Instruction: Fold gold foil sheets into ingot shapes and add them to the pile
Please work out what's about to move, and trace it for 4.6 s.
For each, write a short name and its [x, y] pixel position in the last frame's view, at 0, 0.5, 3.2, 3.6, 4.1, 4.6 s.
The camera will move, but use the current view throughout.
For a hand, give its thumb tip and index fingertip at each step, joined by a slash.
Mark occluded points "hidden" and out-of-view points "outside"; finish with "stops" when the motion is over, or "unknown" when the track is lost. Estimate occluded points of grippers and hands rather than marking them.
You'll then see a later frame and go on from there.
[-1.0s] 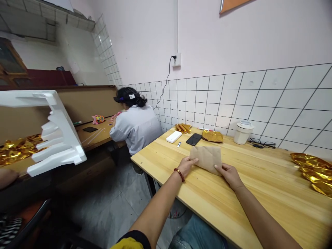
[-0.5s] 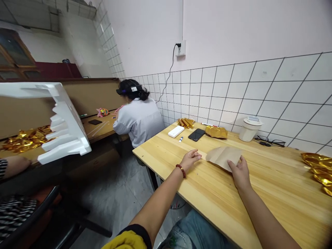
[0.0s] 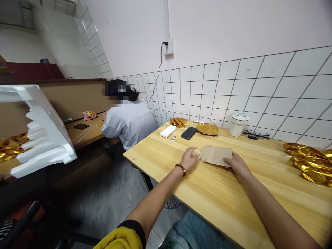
brown paper sheet: [216, 156] [224, 160] [221, 161] stops
left hand: [199, 155]/[198, 148] [216, 152]/[215, 147] [189, 239]/[193, 246] [224, 164]/[225, 159] [223, 167]/[220, 156] [224, 168]/[219, 158]
right hand: [222, 157]/[225, 152] [237, 157]/[238, 155] [230, 161]/[232, 157] [228, 162]/[228, 158] [229, 160]/[229, 155] [228, 162]/[228, 159]

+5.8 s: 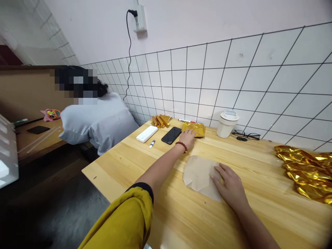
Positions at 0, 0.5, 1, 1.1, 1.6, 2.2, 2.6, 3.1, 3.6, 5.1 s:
stack of flat gold foil sheets: [193, 129] [195, 129] [195, 128] [195, 128] [195, 128] [198, 131] [202, 132] [201, 131] stops
left hand: [192, 140]/[195, 132] [189, 136]/[194, 136] [188, 133]/[195, 127] [188, 132]/[194, 127] [194, 136]/[195, 132] [193, 127]/[187, 124] [196, 124]/[189, 122] [198, 130]/[189, 126] [200, 125]/[196, 122] [201, 134]/[205, 131]

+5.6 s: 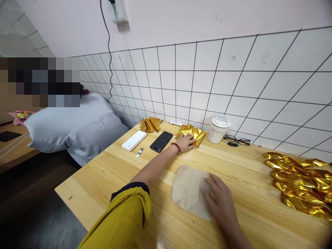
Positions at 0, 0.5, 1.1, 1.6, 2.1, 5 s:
left hand: [196, 147]/[196, 141] [189, 174]/[190, 162] [194, 144]/[192, 137] [195, 145]/[190, 137] [197, 203]/[194, 181] unknown
right hand: [204, 188]/[204, 180] [207, 186]/[208, 176] [205, 187]/[205, 180] [205, 187]/[205, 180] [208, 184]/[211, 175] [210, 209]/[222, 189]

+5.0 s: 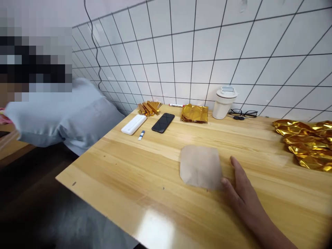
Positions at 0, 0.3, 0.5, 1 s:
right hand: [223, 178]/[233, 158] [226, 174]/[229, 158] [219, 182]/[215, 169] [229, 180]/[226, 162]

